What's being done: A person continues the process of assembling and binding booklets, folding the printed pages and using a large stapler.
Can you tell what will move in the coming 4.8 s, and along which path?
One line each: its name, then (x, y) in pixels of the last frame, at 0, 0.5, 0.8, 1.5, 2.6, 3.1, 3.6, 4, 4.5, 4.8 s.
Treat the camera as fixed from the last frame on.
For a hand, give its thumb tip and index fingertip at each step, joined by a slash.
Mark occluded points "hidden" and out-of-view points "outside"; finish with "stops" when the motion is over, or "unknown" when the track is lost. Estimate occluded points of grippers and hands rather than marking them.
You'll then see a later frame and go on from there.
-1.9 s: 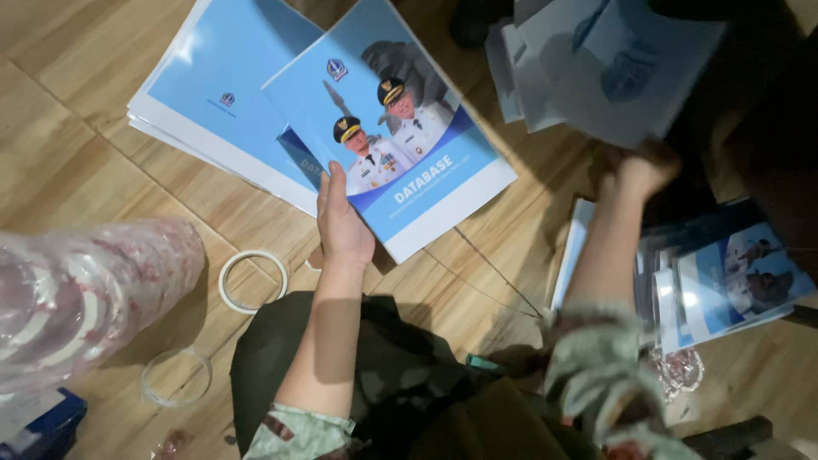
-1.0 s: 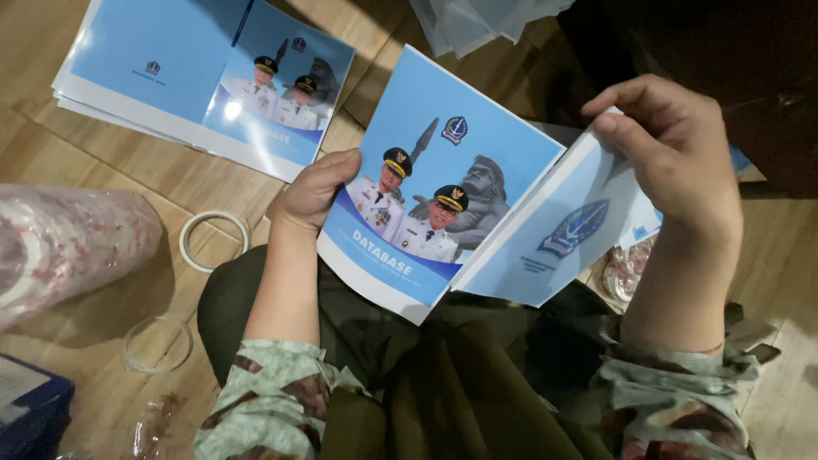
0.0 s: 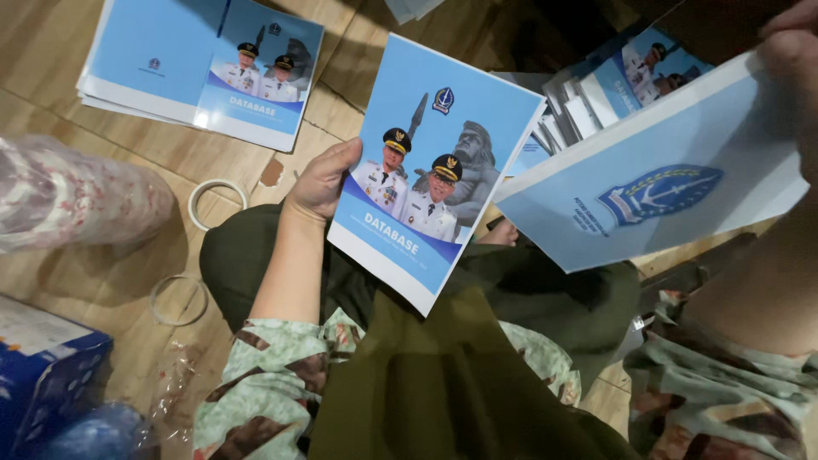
blue DATABASE booklet cover: (435, 172) (552, 295) (560, 302) (544, 251) (523, 291) (511, 274) (512, 210) (636, 90) (642, 104) (642, 104)
inner pages with blue crest title page: (652, 179) (569, 164) (537, 154) (583, 231) (573, 270) (553, 241) hidden hidden hidden hidden
blue DATABASE booklet cover: (204, 64) (204, 64) (204, 64) (204, 64) (204, 64) (204, 64) (204, 64) (204, 64) (225, 60) (432, 130)
left hand: (359, 148)/(382, 155) (455, 225)/(470, 225) (459, 248)/(466, 232) (454, 264)/(449, 253) (486, 334)/(455, 337) (477, 313)/(448, 327) (413, 194)/(414, 185) (318, 117)/(269, 86) (320, 152)/(311, 135) (506, 247)/(490, 223)
right hand: (747, 59)/(747, 44) (527, 128)/(528, 121) (598, 134)/(582, 103) (607, 224)/(616, 197) (594, 309)/(607, 266) (591, 301)/(609, 264) (521, 262)/(518, 247) (635, 129)/(637, 136) (549, 167)/(592, 185) (475, 182)/(479, 172)

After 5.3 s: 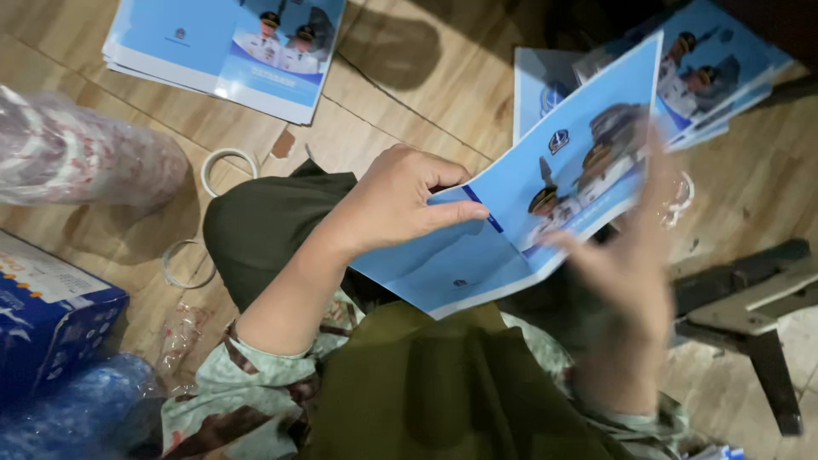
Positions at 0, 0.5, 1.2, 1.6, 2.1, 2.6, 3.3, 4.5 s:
blue DATABASE booklet cover: (511, 211) (485, 270) (514, 280) (513, 283) (507, 275) (509, 278) (504, 269) (492, 262)
left hand: (491, 221)/(437, 222) (504, 255)/(469, 203) (520, 276)/(489, 273) (524, 283)/(490, 278) (514, 267)/(481, 266) (509, 269)/(484, 268) (499, 258)/(473, 259) (466, 236)/(429, 247)
right hand: (541, 239)/(641, 132) (483, 269)/(494, 278) (525, 265)/(527, 258) (534, 261)/(539, 257) (526, 270)/(525, 249) (527, 267)/(527, 244) (532, 244)/(517, 222) (526, 268)/(525, 250)

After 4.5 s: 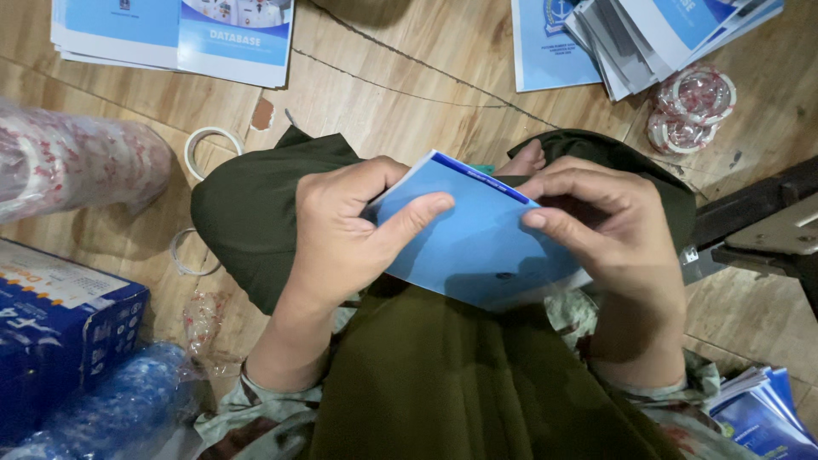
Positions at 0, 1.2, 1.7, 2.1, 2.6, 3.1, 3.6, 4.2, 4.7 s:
blue DATABASE booklet cover: (473, 234) (470, 231) (474, 232) (484, 238) (482, 232) (470, 233) (487, 245) stops
left hand: (448, 201)/(409, 219) (431, 209)/(422, 197) (440, 213)/(430, 202) (416, 231)/(413, 215) (409, 223)/(395, 205) (393, 234)/(377, 217) (411, 241)/(404, 227) (431, 235)/(431, 227) (444, 233)/(440, 224)
right hand: (525, 226)/(523, 205) (545, 235)/(531, 205) (536, 225)/(543, 214) (586, 253)/(574, 224) (588, 242)/(586, 211) (623, 235)/(617, 223) (599, 268)/(593, 229) (557, 245)/(568, 236) (540, 237)/(549, 240)

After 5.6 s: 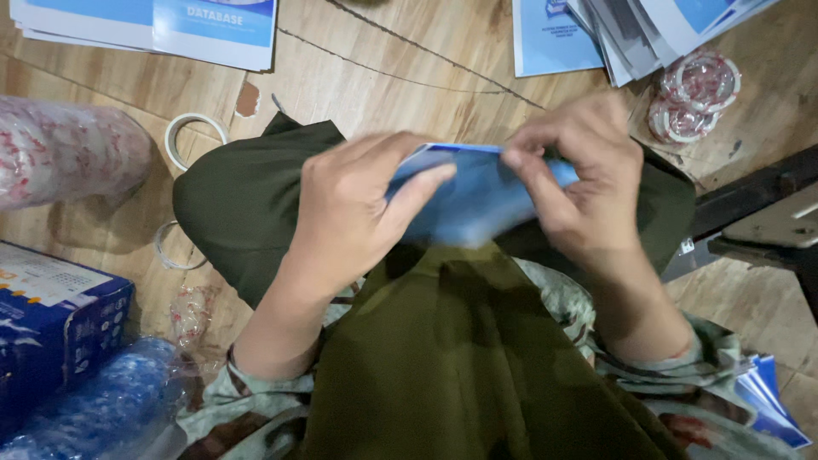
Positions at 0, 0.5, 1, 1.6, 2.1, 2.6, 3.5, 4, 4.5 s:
blue DATABASE booklet cover: (467, 194) (398, 33) (407, 51) (407, 57) (409, 58) (409, 47) (409, 36) (407, 31) (409, 39)
small green creasing tool: (461, 161) (461, 161) (461, 161) (461, 161) (461, 161) (461, 161) (461, 161) (461, 161) (449, 108)
left hand: (446, 165)/(428, 170) (393, 76)/(364, 41) (386, 85)/(362, 82) (387, 90)/(363, 83) (382, 92)/(359, 59) (416, 89)/(426, 43) (425, 88)/(429, 53) (424, 73)/(431, 56) (423, 95)/(429, 46)
right hand: (510, 155)/(518, 150) (453, 69)/(455, 58) (454, 98)/(467, 93) (456, 105)/(457, 80) (458, 104)/(466, 80) (459, 105)/(476, 107) outside (465, 139)/(453, 118) (462, 111)/(452, 95)

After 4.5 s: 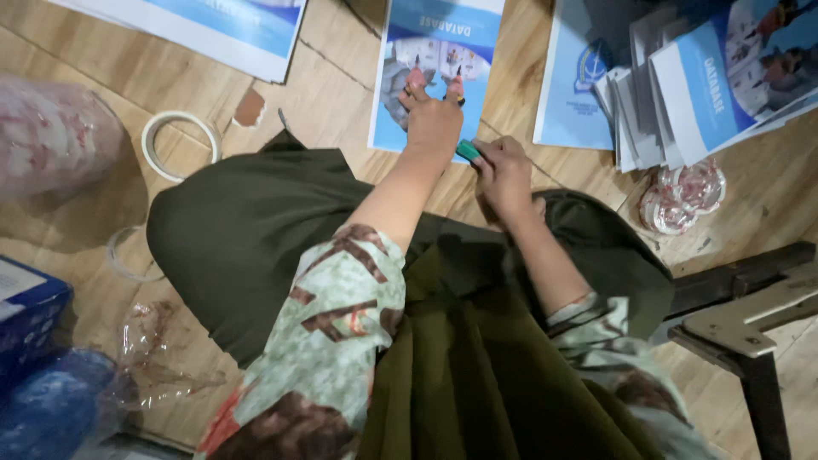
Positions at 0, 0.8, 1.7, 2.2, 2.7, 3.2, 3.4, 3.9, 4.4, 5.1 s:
blue DATABASE booklet cover: (438, 66) (437, 61) (443, 67) (445, 77) (435, 93) (432, 100) (431, 103) (433, 105) stops
small green creasing tool: (469, 152) (497, 15) (483, 210) stops
left hand: (441, 127)/(457, 78) (436, 127)/(453, 84) (411, 105)/(385, 92) (410, 111)/(380, 120) (403, 109)/(378, 116) (402, 111)/(380, 116) (402, 111)/(379, 116) (399, 113)/(381, 116) (404, 109)/(381, 116) (413, 117)/(371, 113)
right hand: (479, 156)/(473, 138) (501, 36)/(503, 13) (476, 149)/(483, 132) (478, 147)/(484, 129) (467, 146)/(471, 127) (465, 149)/(467, 130) (465, 157)/(466, 130) (465, 163)/(466, 133) stops

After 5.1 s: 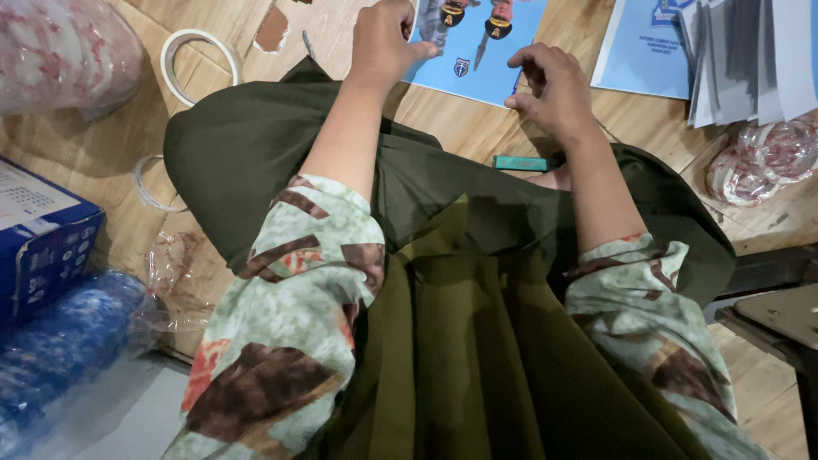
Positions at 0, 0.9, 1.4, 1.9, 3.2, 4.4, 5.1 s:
blue DATABASE booklet cover: (476, 41) (478, 42) (477, 41) (474, 34) outside outside (478, 1)
small green creasing tool: (521, 164) (521, 164) (521, 164) (521, 164) (521, 164) outside (488, 151)
left hand: (452, 50)/(404, 40) (452, 47)/(409, 40) (444, 49)/(418, 8) (492, 93)/outside (467, 57)/(503, 13) (471, 62)/(483, 8) (470, 102)/(473, 52)
right hand: (507, 112)/(514, 71) (507, 111)/(515, 73) (506, 108)/(516, 72) (512, 102)/(550, 37) outside outside (491, 83)/(537, 58)

